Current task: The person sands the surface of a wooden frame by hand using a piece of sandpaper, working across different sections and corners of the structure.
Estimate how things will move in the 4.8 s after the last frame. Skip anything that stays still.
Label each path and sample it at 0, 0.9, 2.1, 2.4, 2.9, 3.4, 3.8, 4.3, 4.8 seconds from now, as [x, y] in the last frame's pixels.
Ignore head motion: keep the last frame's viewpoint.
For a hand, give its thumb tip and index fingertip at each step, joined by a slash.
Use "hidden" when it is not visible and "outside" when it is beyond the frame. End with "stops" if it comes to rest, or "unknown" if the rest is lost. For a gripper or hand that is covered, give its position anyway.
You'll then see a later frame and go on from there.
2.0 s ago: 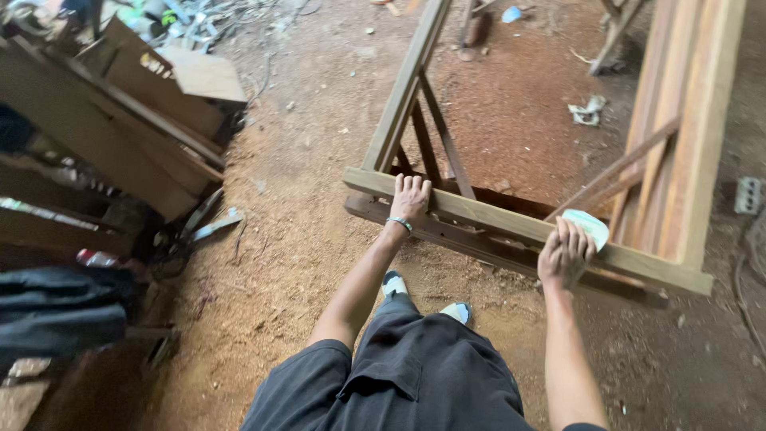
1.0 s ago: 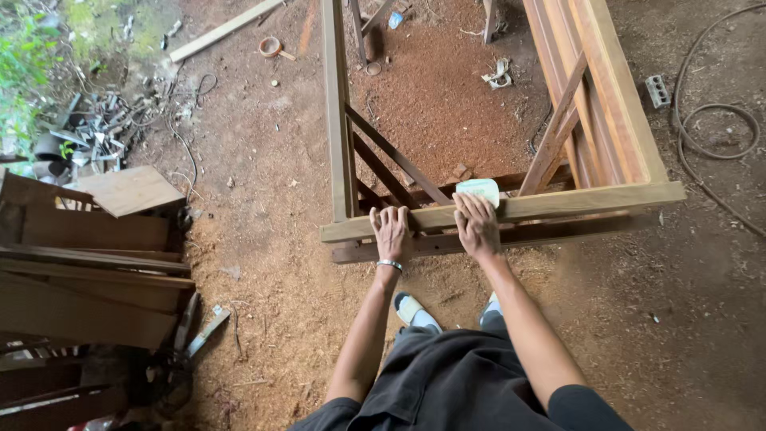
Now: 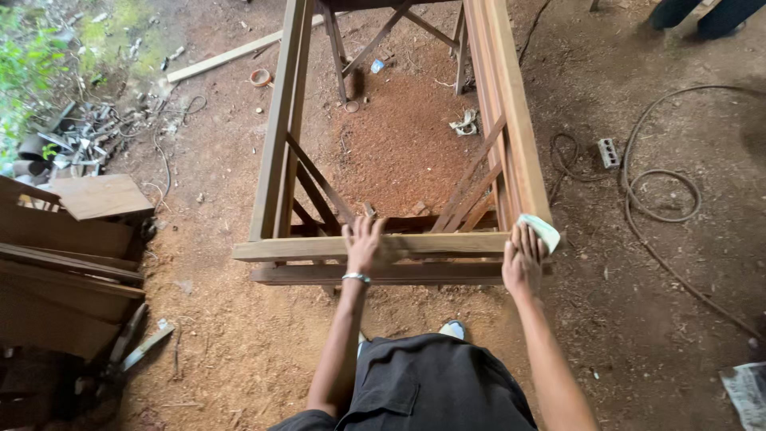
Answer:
pale green sandpaper sheet: [537, 235] [560, 227] [560, 237] [562, 207] [559, 190] [560, 198] [548, 186] [532, 169] [550, 158]
left hand: [405, 259]/[381, 217] [462, 259]/[452, 226] [471, 262]/[449, 227] [519, 258]/[495, 224] [533, 249]/[524, 229] [523, 236]/[520, 223] [523, 239]/[519, 221] [522, 238]/[522, 222] [562, 246]/[525, 251]
right hand: [511, 241]/[518, 221] [521, 234]/[537, 213] [518, 243]/[540, 223] [526, 219]/[538, 197] [529, 211]/[532, 187] [538, 222]/[535, 197] [530, 210]/[523, 188] [529, 190]/[515, 177] [556, 186]/[535, 173]

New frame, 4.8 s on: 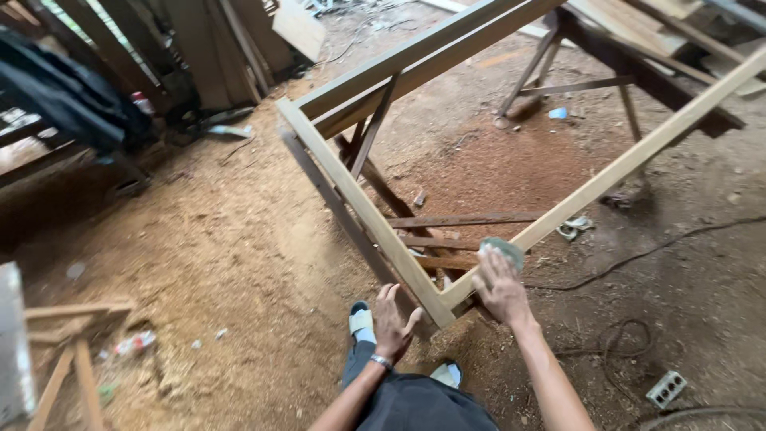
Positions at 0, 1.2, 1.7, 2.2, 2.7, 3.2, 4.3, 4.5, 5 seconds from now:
pale green sandpaper sheet: [502, 254] [479, 268] [461, 266] [480, 265] [498, 254] [523, 241] [483, 261] [497, 246] [492, 248]
left hand: [422, 309]/[397, 282] [431, 295]/[405, 280] [426, 295]/[401, 278] [428, 296]/[404, 285] [443, 295]/[396, 282] stops
right hand: [479, 276]/[480, 252] [454, 279]/[461, 257] [445, 280]/[444, 262] [468, 283]/[462, 262] [488, 271]/[479, 253] [514, 255]/[505, 246] [477, 279]/[468, 270] [484, 255]/[481, 256] [484, 260]/[484, 261]

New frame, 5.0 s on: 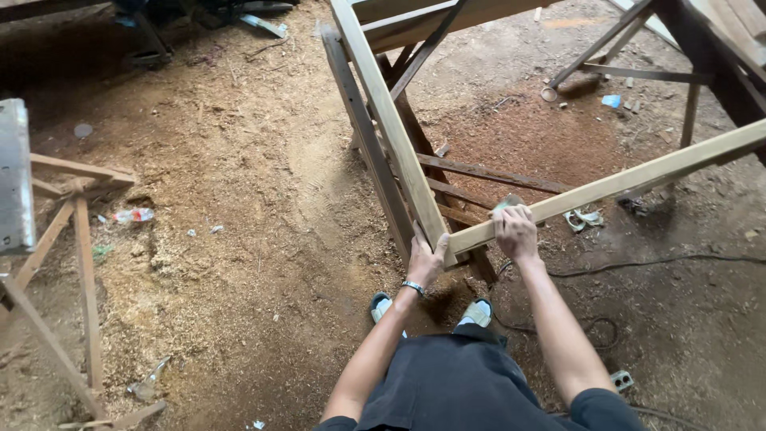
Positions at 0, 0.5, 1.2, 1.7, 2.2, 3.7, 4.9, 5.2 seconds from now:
pale green sandpaper sheet: [509, 206] [540, 204] [576, 187] [597, 185] [596, 184] [547, 200] [530, 212] [552, 204]
left hand: [447, 235]/[408, 222] [450, 234]/[407, 223] [502, 246]/[493, 220] [498, 246]/[498, 220] [496, 246]/[490, 220] [509, 245]/[496, 221] [458, 266]/[422, 247] [460, 267]/[426, 247]
right hand: [497, 215]/[496, 217] [529, 221]/[523, 208] [566, 195]/[559, 192] [589, 199]/[582, 185] [579, 204]/[575, 190] [537, 223]/[531, 203] [529, 241]/[518, 218] [528, 220]/[529, 198]

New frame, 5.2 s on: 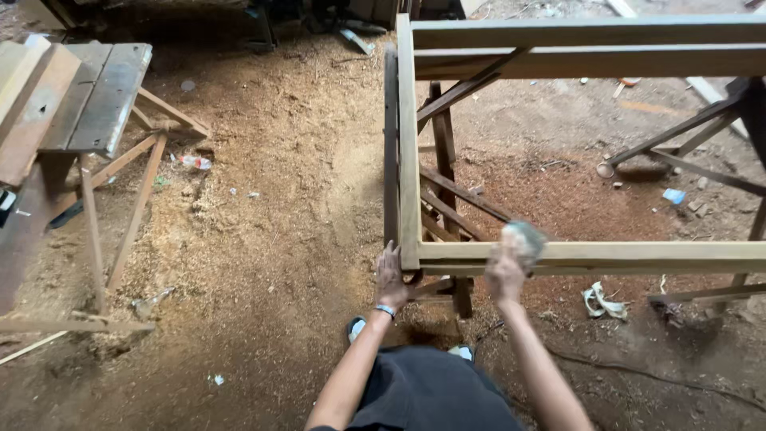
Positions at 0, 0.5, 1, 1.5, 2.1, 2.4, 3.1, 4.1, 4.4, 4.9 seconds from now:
pale green sandpaper sheet: [522, 242] [436, 236] [419, 229] [411, 222] [412, 219] [414, 239] [511, 242] [588, 241] [522, 240] [543, 239]
left hand: [421, 275]/[395, 246] [409, 278]/[393, 246] [401, 277]/[394, 245] [392, 283]/[392, 251] [391, 283]/[390, 249] [393, 281]/[390, 249] [407, 241]/[410, 228] [460, 273]/[468, 240] [456, 271]/[465, 239] [463, 274]/[467, 238]
right hand: [493, 249]/[503, 231] [416, 243]/[423, 225] [389, 238]/[406, 216] [383, 236]/[397, 213] [385, 234]/[398, 211] [393, 258]/[401, 235] [484, 247]/[495, 231] [567, 252]/[574, 234] [500, 256]/[505, 238] [517, 241]/[523, 235]

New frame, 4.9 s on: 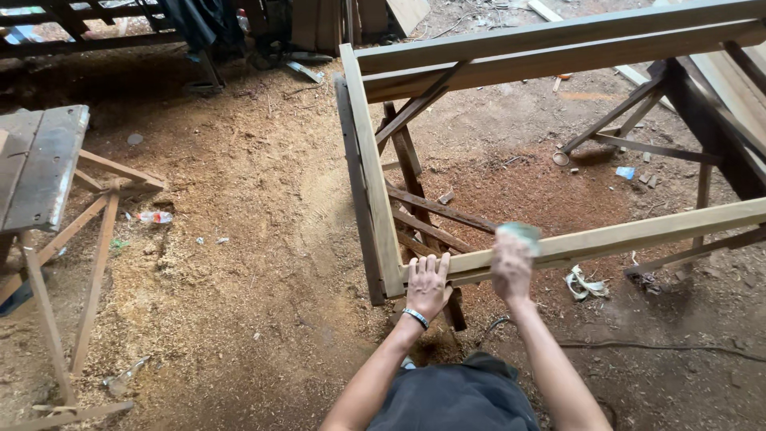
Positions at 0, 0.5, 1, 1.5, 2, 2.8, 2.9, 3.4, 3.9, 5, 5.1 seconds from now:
pale green sandpaper sheet: [518, 239] [568, 233] [627, 224] [594, 232] [563, 233] [564, 232] [599, 226] [590, 223] [604, 225] [674, 212] [676, 215]
left hand: [448, 288]/[445, 252] [459, 289]/[452, 252] [496, 284]/[492, 245] [523, 271]/[494, 247] [525, 266]/[493, 246] [517, 264]/[491, 247] [518, 264]/[493, 246] [532, 261]/[497, 246] [579, 258]/[547, 230] [560, 262]/[540, 242] [560, 262]/[541, 241]
right hand: [494, 246]/[499, 238] [542, 238]/[545, 235] [601, 231]/[606, 212] [578, 255]/[575, 233] [543, 240]/[541, 238] [556, 251]/[550, 233] [586, 242]/[579, 226] [579, 245]/[577, 229] [592, 248]/[589, 229] [653, 228]/[646, 212] [659, 240]/[654, 220]

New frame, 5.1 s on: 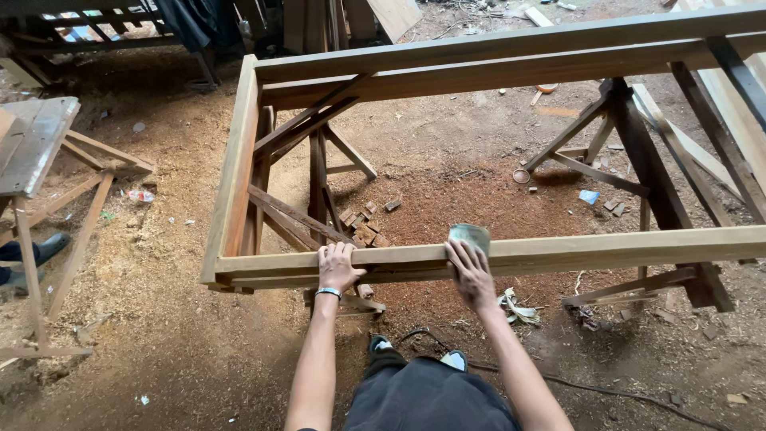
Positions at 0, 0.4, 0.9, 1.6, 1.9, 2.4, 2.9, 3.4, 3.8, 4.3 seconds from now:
pale green sandpaper sheet: [469, 241] [506, 237] [493, 240] [467, 237] [457, 246] [498, 239] [515, 248] [502, 236] [496, 234] [490, 235]
left hand: [367, 273]/[352, 252] [366, 274]/[349, 253] [362, 275]/[345, 253] [365, 273]/[344, 253] [369, 274]/[354, 252] [421, 273]/[406, 247] [419, 275]/[409, 266] [419, 271]/[408, 241] [419, 270]/[406, 246] [422, 265]/[406, 247]
right hand: [449, 263]/[449, 243] [476, 237]/[486, 228] [471, 249]/[475, 231] [442, 246]/[450, 232] [443, 268]/[444, 248] [475, 259]/[480, 240] [482, 260]/[488, 241] [476, 254]/[483, 235] [459, 255]/[485, 228] [467, 252]/[474, 233]

